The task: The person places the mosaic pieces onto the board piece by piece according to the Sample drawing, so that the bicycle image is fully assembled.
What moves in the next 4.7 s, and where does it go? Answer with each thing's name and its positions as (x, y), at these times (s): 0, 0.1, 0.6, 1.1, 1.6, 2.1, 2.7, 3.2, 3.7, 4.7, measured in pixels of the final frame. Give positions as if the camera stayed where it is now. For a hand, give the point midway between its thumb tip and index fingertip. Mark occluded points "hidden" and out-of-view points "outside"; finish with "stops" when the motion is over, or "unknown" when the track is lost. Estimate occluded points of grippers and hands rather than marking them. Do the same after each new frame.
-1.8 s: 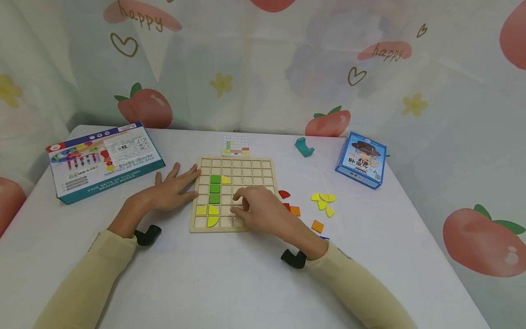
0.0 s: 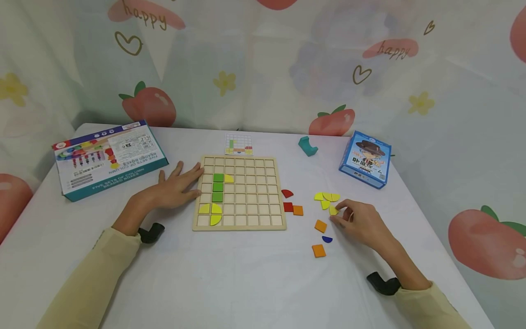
yellow quarter-circle tile: (333, 211) (333, 211) (334, 211) (334, 210) (334, 209) (317, 209) (284, 211) (257, 213) (229, 216) (204, 219)

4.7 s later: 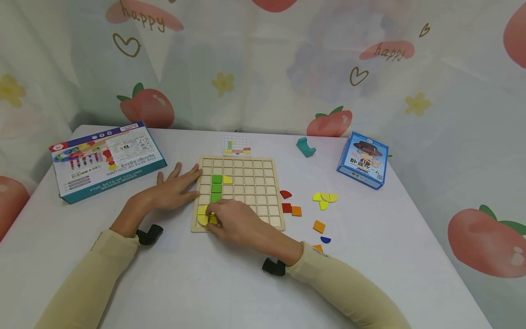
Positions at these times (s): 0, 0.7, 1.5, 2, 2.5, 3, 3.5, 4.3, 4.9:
right hand: (216, 222) (216, 222) (217, 222) (228, 217) (268, 211) (306, 213) (309, 213) (310, 213) (306, 209)

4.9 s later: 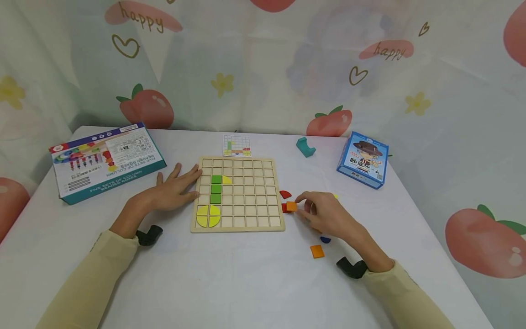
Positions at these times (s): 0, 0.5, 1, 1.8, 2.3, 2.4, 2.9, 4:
orange square tile: (292, 207) (270, 204) (244, 205) (226, 210) stops
right hand: (306, 209) (283, 207) (258, 207) (241, 211) (240, 212) (240, 212) (245, 210) (307, 209)

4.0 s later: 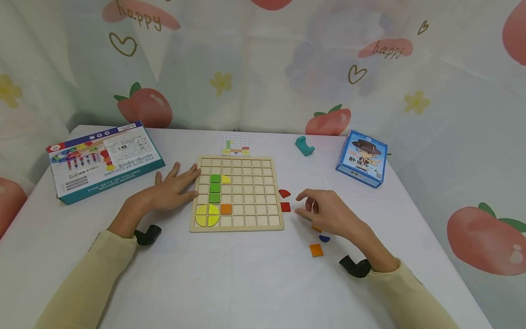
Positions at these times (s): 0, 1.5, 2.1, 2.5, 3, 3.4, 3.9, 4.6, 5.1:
orange square tile: (316, 228) (318, 226) (318, 224) (308, 220) (285, 213) (269, 209) (253, 209) (240, 209) (238, 209)
right hand: (306, 208) (329, 230) (329, 228) (320, 222) (298, 216) (282, 213) (266, 212) (252, 211) (250, 211)

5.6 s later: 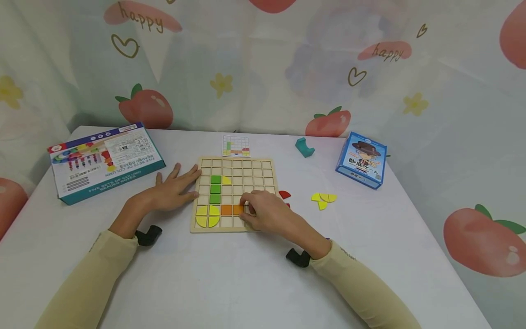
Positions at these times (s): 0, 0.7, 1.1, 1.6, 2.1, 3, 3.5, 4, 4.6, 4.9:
orange square tile: (316, 251) (316, 251) (316, 251) (316, 251) (316, 251) (316, 252) (311, 246) (289, 224) (260, 213) (255, 210)
right hand: (250, 212) (274, 210) (304, 222) (323, 244) (326, 254) (326, 255) (322, 248) (300, 227) (271, 215) (265, 214)

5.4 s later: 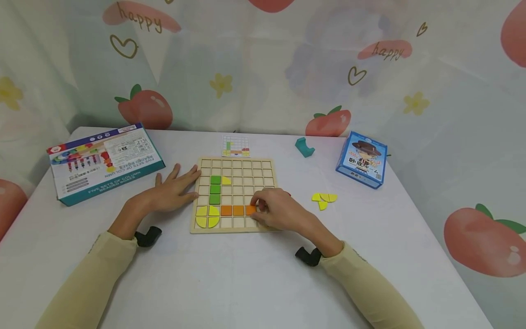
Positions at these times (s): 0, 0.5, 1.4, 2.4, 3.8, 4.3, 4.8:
blue semicircle tile: hidden hidden (324, 240) (323, 240) (314, 234) (293, 226) (272, 222)
right hand: (262, 213) (260, 212) (290, 213) (332, 240) (322, 237) (303, 229) (281, 226)

